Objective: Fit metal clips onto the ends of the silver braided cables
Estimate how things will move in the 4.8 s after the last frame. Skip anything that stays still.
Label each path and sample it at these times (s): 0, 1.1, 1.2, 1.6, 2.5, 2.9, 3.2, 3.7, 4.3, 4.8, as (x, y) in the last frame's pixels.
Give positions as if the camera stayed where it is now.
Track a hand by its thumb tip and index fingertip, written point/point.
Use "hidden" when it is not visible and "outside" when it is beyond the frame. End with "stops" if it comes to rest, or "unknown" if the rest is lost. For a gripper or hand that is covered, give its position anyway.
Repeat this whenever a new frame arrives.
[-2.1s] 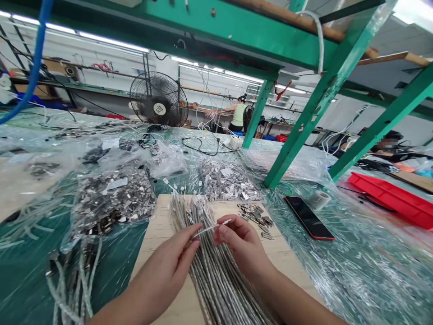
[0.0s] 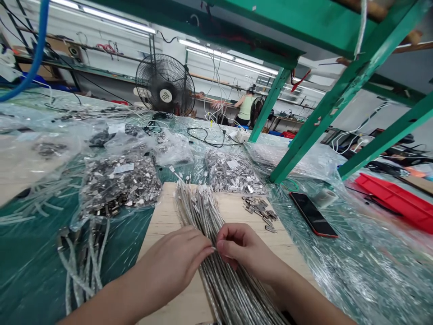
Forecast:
silver braided cable with white plug: (213, 248) (218, 244) (218, 244) (218, 244) (214, 242) (215, 253) (216, 245) (213, 235) (212, 234) (213, 239)
left hand: (209, 248)/(211, 256) (208, 252)/(215, 248) (208, 251)/(218, 245) (210, 251)/(213, 254) (215, 239)/(212, 263) (215, 251)/(209, 272) (213, 250)/(214, 260) (210, 237)/(207, 258) (210, 239)/(213, 248) (214, 240)/(220, 257)
right hand: (216, 244)/(220, 250) (219, 249)/(224, 246) (219, 247)/(225, 245) (221, 252)/(222, 249) (221, 240)/(217, 239) (218, 254)/(219, 253) (219, 243)/(220, 247) (215, 237)/(213, 238) (218, 234)/(212, 233) (216, 233)/(216, 242)

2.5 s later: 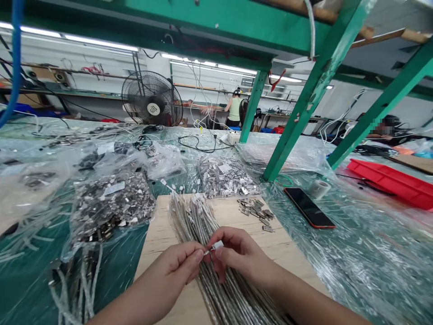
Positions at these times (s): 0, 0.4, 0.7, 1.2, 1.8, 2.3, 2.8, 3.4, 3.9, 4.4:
silver braided cable with white plug: (208, 252) (211, 263) (212, 254) (206, 245) (206, 243) (207, 249) (208, 248) (199, 232) (192, 226) (195, 230)
metal connector shell clip: hidden hidden hidden hidden hidden hidden hidden hidden (247, 232) (206, 222)
left hand: (208, 249)/(208, 274) (210, 261)/(206, 284) (208, 260)/(210, 271) (204, 247)/(203, 269) (204, 248)/(209, 258) (207, 250)/(216, 266) (207, 250)/(206, 273) (199, 234)/(196, 259) (191, 222)/(199, 234) (196, 228)/(197, 251)
right hand: (214, 249)/(211, 248) (215, 263)/(215, 263) (214, 252)/(216, 255) (208, 247)/(207, 248) (210, 243)/(206, 242) (208, 242)/(211, 251) (211, 240)/(219, 252) (252, 211)/(253, 221) (253, 234)/(249, 236) (208, 214)/(209, 219)

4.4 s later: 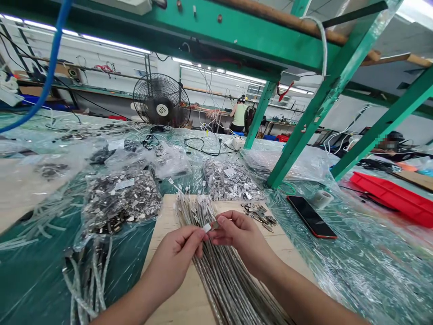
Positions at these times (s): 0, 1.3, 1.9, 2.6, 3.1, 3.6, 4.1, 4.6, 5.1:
silver braided cable with white plug: (204, 230) (211, 237) (212, 240) (207, 239) (210, 240) (208, 238) (208, 240) (209, 247) (210, 246)
metal connector shell clip: (214, 223) (216, 234) (215, 237) (213, 236) (214, 240) (213, 235) (212, 239) (214, 246) (215, 245)
left hand: (205, 228)/(204, 251) (213, 236)/(201, 261) (212, 237)/(204, 260) (208, 234)/(202, 261) (208, 244)/(211, 251) (208, 244)/(211, 251) (206, 240)/(201, 262) (212, 244)/(209, 264) (212, 248)/(211, 261)
right hand: (218, 216)/(217, 221) (218, 228)/(217, 236) (216, 233)/(209, 239) (217, 230)/(213, 237) (218, 234)/(214, 235) (219, 237)/(213, 235) (216, 240)/(210, 241) (215, 234)/(218, 254) (215, 234)/(221, 257)

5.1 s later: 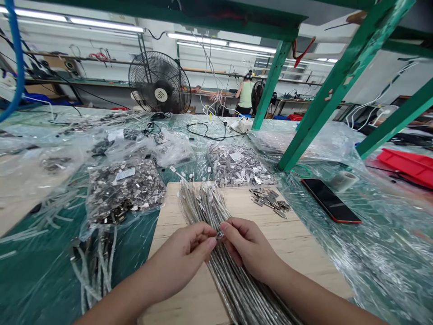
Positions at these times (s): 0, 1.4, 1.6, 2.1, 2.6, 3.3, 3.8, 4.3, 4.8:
metal connector shell clip: (220, 235) (221, 236) (221, 233) (221, 237) (223, 226) (222, 234) (219, 232) (222, 239) hidden
left hand: (217, 239)/(216, 252) (209, 245)/(216, 245) (215, 241)/(219, 249) (218, 233)/(216, 253) (218, 230)/(211, 255) (219, 233)/(215, 252) (217, 233)/(214, 253) (220, 238)/(212, 254) (222, 243)/(213, 260)
right hand: (220, 223)/(228, 247) (221, 221)/(226, 241) (221, 218)/(227, 242) (220, 223)/(224, 249) (231, 216)/(222, 235) (223, 233)/(226, 247) (221, 225)/(225, 252) (223, 244)/(228, 257) (220, 239)/(228, 258)

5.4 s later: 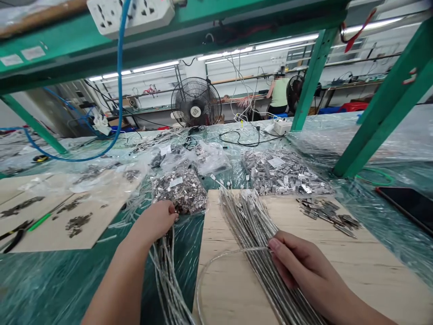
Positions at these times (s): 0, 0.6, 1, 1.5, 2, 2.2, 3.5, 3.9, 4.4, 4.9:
silver braided cable with white plug: (220, 255) (219, 257) (220, 256) (219, 257) (220, 257) (222, 258) (233, 248) (265, 239) (262, 244) (271, 241)
small metal cover clip: hidden hidden hidden (173, 225) (172, 214) (183, 202) hidden hidden hidden hidden
left hand: (178, 211)/(174, 214) (165, 224)/(169, 208) (186, 253)/(173, 266) (171, 231)/(176, 233) (175, 214)/(175, 217) (197, 202)/(197, 196) outside (263, 242)/(270, 239) (269, 244)/(271, 246) (267, 247)/(275, 254)
right hand: (270, 240)/(284, 270) (270, 241)/(284, 270) (270, 240)/(284, 269) (270, 241)/(282, 269) (270, 240)/(281, 267) (270, 236)/(282, 265) (273, 225)/(282, 251) (273, 225)/(281, 249) (271, 227)/(281, 255) (274, 223)/(283, 253)

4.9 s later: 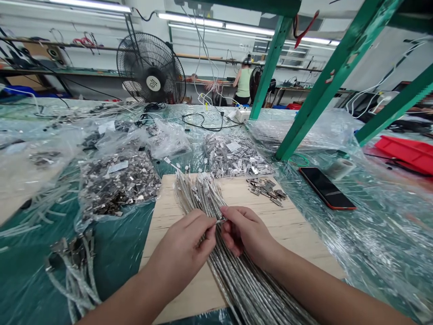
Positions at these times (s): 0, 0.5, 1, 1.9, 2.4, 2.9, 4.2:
silver braided cable with white plug: (216, 223) (189, 233) (211, 222) (202, 228) (208, 231) (210, 230) (213, 227)
metal connector shell clip: (223, 219) (222, 218) (221, 218) (220, 223) (219, 225) stops
small metal cover clip: hidden (190, 213) (199, 215) (212, 226) (213, 229) (214, 229) (217, 227)
left hand: (211, 230)/(219, 234) (193, 213)/(199, 199) (208, 217)/(203, 211) (215, 229)/(212, 229) (215, 229)/(213, 233) (214, 234)/(220, 224) (213, 234)/(221, 231)
right hand: (221, 205)/(226, 232) (220, 204)/(223, 229) (220, 204)/(222, 228) (220, 210)/(227, 241) (215, 224)/(227, 241) (218, 217)/(226, 238) (219, 217)/(226, 244)

